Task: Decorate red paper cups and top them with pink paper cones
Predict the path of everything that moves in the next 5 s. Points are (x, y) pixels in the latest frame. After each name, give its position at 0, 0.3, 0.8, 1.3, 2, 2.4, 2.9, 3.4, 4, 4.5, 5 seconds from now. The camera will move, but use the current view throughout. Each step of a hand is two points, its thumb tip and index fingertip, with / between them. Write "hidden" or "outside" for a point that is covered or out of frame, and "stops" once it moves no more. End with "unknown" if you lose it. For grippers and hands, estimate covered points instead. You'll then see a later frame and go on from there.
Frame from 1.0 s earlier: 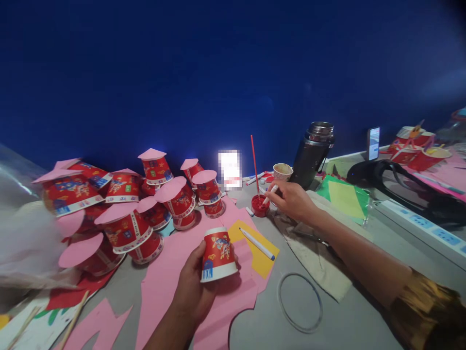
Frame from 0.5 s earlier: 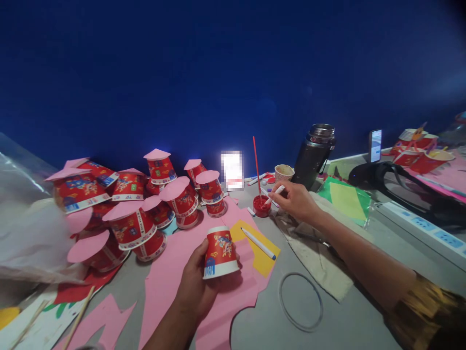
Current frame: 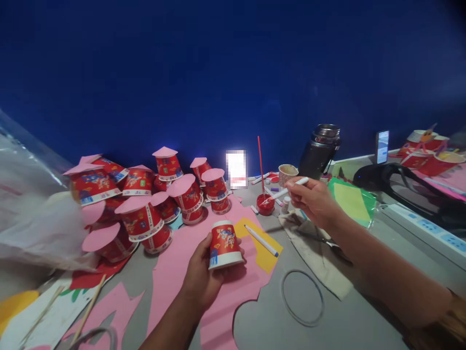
white marker with red-stained tip: (285, 191) (281, 236) (273, 262) (274, 263) (273, 263) (272, 264) (274, 261) (278, 258) (274, 263) (277, 263) (279, 254)
left hand: (215, 231)/(231, 230) (215, 232)/(231, 230) (217, 233)/(228, 231) (218, 234)/(226, 230) (218, 234)/(226, 231) (218, 234)/(226, 230) (218, 235)/(226, 230) (221, 239)/(228, 231) stops
right hand: (285, 183)/(287, 188) (276, 233)/(276, 233) (269, 262)/(263, 264) (269, 263)/(263, 266) (268, 263)/(263, 267) (268, 264)/(262, 269) (272, 259)/(266, 263) (274, 258)/(269, 261) (272, 264)/(267, 272) (273, 261)/(269, 272) (276, 255)/(272, 262)

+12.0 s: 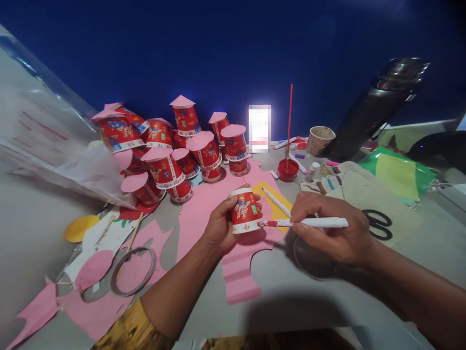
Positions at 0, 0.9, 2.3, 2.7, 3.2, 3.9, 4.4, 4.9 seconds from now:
white marker with red-stained tip: (303, 223) (307, 211) (299, 229) (301, 229) (302, 227) (303, 219) (304, 223) (312, 214)
right hand: (295, 221)/(296, 229) (298, 211)/(299, 214) (291, 228)/(290, 235) (292, 228)/(291, 235) (294, 225)/(294, 231) (298, 222)/(296, 225) (294, 222)/(295, 228) (302, 211)/(304, 216)

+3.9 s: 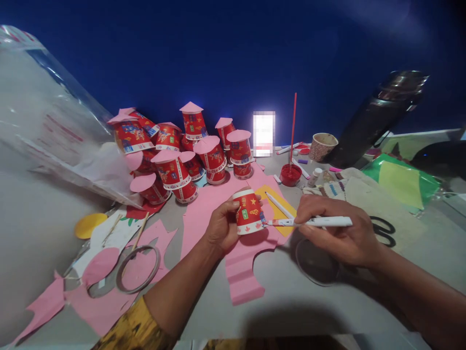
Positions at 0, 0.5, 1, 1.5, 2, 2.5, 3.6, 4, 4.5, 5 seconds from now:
red paper cup with white rim: (248, 212) (249, 213) (252, 216) (251, 212) (245, 206) (243, 208) (244, 209) (244, 207) (241, 203) (233, 199)
white marker with red-stained tip: (307, 222) (307, 225) (315, 217) (314, 190) (325, 160) (306, 171) (307, 176) (308, 179) stops
left hand: (241, 205)/(248, 188) (242, 205)/(250, 189) (246, 208)/(251, 186) (243, 205)/(251, 189) (239, 200)/(239, 186) (237, 199)/(237, 184) (239, 199)/(237, 184) (238, 197)/(238, 185) (235, 196)/(232, 190) (233, 189)/(223, 184)
right hand: (301, 225)/(299, 228) (297, 225)/(298, 230) (305, 215)/(307, 220) (305, 189)/(302, 187) (322, 166)/(318, 158) (312, 179)/(306, 176) (310, 187)/(318, 190) (310, 189)/(320, 188) (294, 198)/(296, 206) (278, 217)/(286, 211)

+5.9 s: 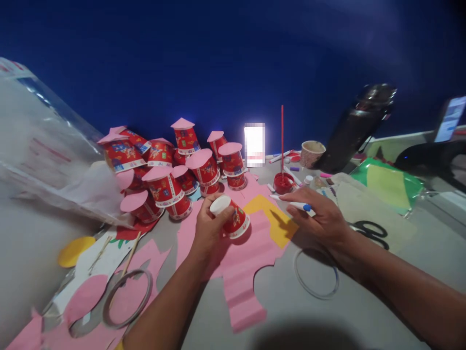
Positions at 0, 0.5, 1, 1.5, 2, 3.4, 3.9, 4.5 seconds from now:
red paper cup with white rim: (232, 218) (235, 218) (233, 215) (243, 230) (246, 233) stops
white marker with blue end: (293, 203) (308, 158) (300, 197) (303, 241) (295, 250) (293, 246) (293, 252) (293, 250)
left hand: (235, 205)/(223, 198) (245, 216)/(234, 198) (229, 206)/(225, 195) (239, 213)/(241, 207) (250, 219)/(246, 213) stops
right hand: (290, 205)/(280, 200) (303, 154)/(305, 162) (295, 190)/(292, 195) (289, 243)/(286, 242) (281, 251)/(278, 255) (279, 246)/(277, 252) (280, 253)/(278, 262) (279, 251)/(279, 261)

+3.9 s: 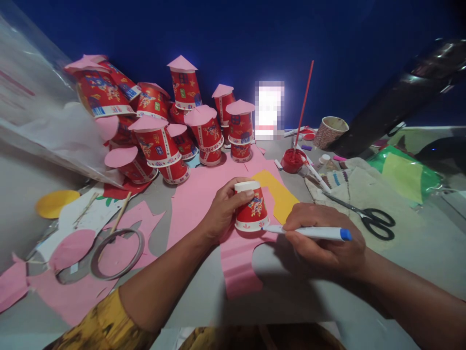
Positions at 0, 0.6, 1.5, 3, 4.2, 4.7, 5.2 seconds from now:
white marker with blue end: (307, 231) (306, 230) (304, 226) (302, 228) (307, 220) stops
left hand: (257, 193)/(253, 185) (257, 193)/(254, 184) (252, 192)/(253, 183) (254, 193)/(253, 184) (243, 189)/(249, 178) stops
right hand: (289, 230)/(288, 240) (288, 228)/(288, 239) (288, 226)/(286, 234) (284, 228)/(282, 235) (291, 220)/(287, 226) stops

